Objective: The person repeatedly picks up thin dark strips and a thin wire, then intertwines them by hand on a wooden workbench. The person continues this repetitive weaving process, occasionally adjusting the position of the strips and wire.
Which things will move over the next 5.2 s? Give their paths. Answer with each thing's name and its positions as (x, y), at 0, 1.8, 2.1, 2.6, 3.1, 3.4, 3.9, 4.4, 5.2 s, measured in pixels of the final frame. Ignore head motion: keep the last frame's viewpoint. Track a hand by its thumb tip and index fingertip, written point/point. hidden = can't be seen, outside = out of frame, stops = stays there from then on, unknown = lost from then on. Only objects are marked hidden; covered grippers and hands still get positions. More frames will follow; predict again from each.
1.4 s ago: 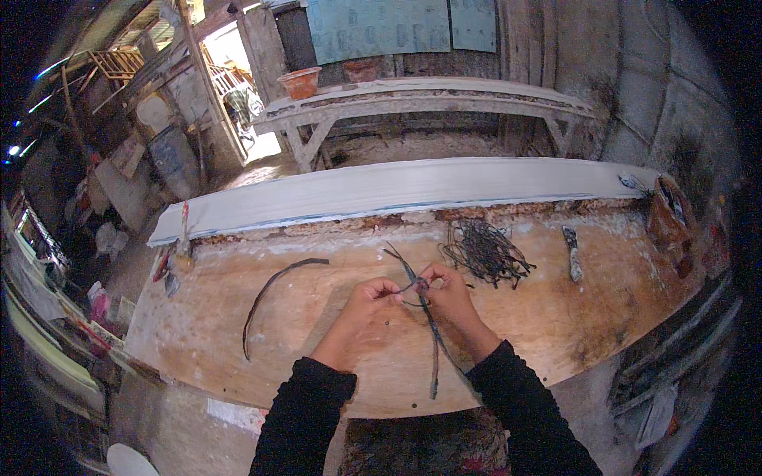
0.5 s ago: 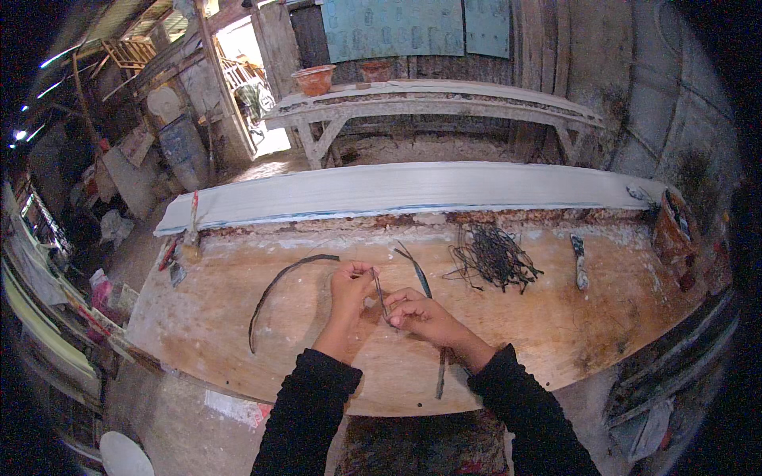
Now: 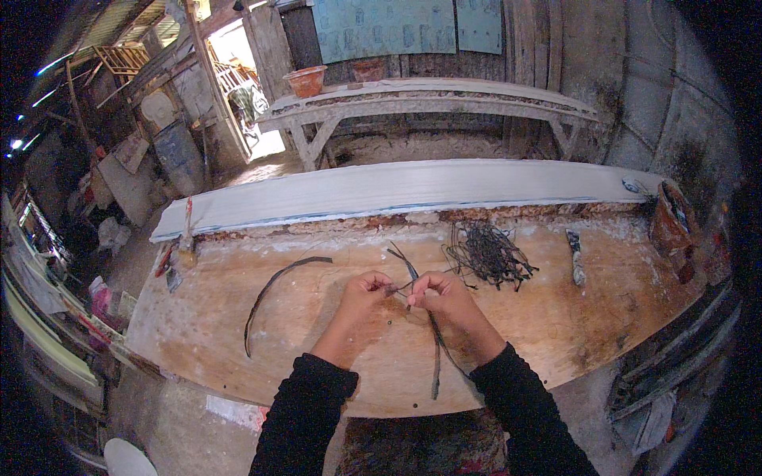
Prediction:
thin dark cord loop: (402, 289) (414, 295) (436, 293) (388, 277) (393, 291) (423, 295) (434, 298) (385, 284) (398, 283)
left hand: (391, 289)/(391, 286) (403, 298)/(403, 295) (424, 322)/(425, 317) (370, 271)/(367, 271) (383, 280)/(382, 277) (416, 314)/(415, 310) (431, 328)/(428, 326) (364, 266)/(363, 267) (389, 283)/(388, 279)
right hand: (411, 302)/(417, 301) (422, 287)/(427, 288) (440, 266)/(440, 259) (411, 291)/(412, 289) (399, 314)/(403, 308) (426, 280)/(429, 281) (435, 269)/(435, 266) (404, 302)/(404, 299) (404, 298)/(409, 296)

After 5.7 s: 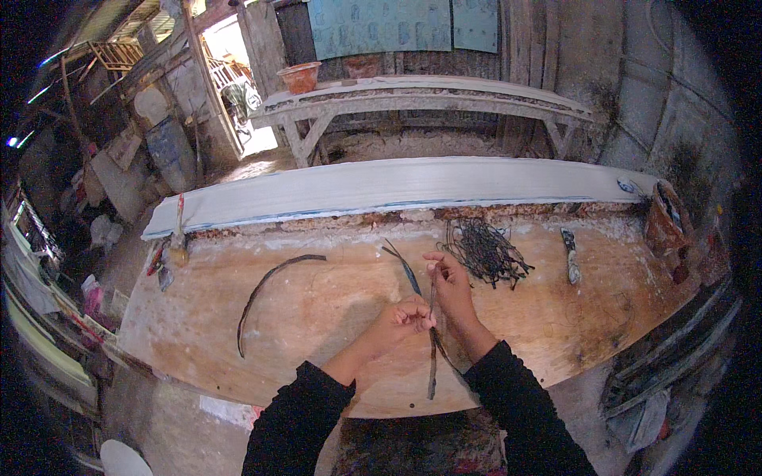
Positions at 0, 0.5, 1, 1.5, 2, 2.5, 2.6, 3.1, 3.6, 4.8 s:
thin dark cord loop: (432, 295) (398, 271) (375, 291) (377, 288) (396, 268) (363, 286) (366, 284) (452, 255) hidden hidden
flat dark strip: (432, 336) (432, 336) (432, 336) (432, 336) (432, 336) (432, 336) (432, 336) (432, 336) (431, 335) (393, 268)
left hand: (431, 324)/(432, 325) (373, 275)/(372, 277) (362, 267)/(359, 268) (364, 267)/(362, 267) (368, 268)/(367, 271) (343, 256)/(346, 262) (344, 257)/(347, 261) (376, 274)/(374, 266) (377, 277)/(378, 271) (336, 258)/(337, 253)
right hand: (428, 268)/(427, 259) (426, 270)/(428, 268) (389, 305)/(390, 312) (386, 313)/(390, 316) (429, 268)/(429, 270) (379, 314)/(389, 318) (383, 311)/(393, 313) (458, 253)/(467, 258) (422, 299)/(428, 295) (438, 261)/(438, 276)

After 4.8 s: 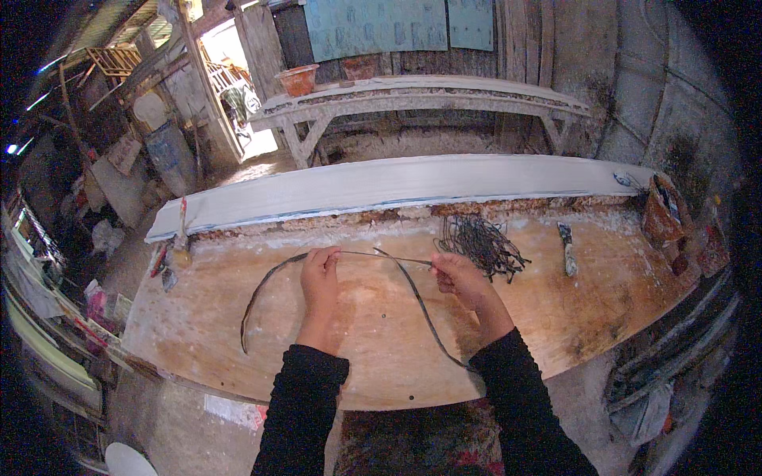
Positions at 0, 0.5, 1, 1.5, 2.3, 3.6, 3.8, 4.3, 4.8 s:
flat dark strip: (383, 256) (408, 242) (391, 234) (386, 224) (392, 227) (430, 277) (430, 277) (365, 238) (371, 234)
left hand: (335, 255)/(337, 251) (349, 267)/(350, 261) (379, 278)/(382, 278) (392, 282)/(396, 282) (397, 286)/(400, 286) (411, 319)/(409, 324) (411, 317)/(409, 322) (379, 273)/(387, 274) (386, 275)/(393, 276)
right hand: (435, 255)/(435, 271) (484, 228)/(473, 226) (428, 257)/(426, 251) (402, 287)/(405, 285) (403, 288)/(408, 285) (443, 250)/(444, 250) (444, 249)/(448, 249) (399, 300)/(391, 280) (398, 297)/(394, 287)

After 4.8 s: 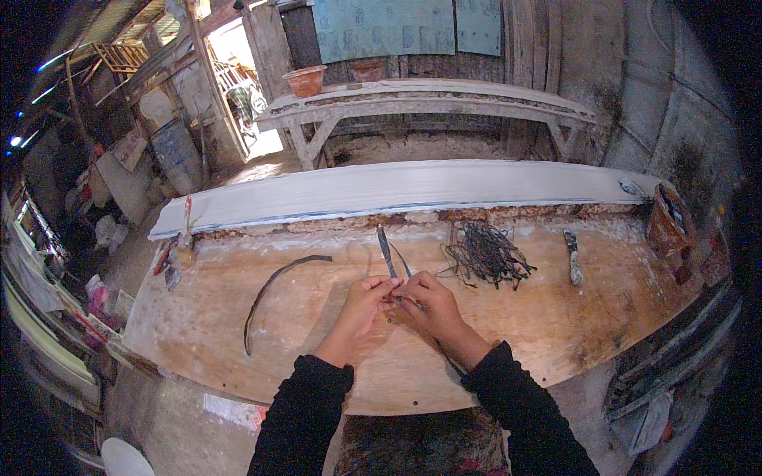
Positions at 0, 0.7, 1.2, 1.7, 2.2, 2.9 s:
right hand: (405, 302)/(401, 292) (407, 291)/(405, 284) (406, 293)/(404, 297) (411, 288)/(412, 284) (409, 290)/(409, 284) (418, 282)/(416, 277)

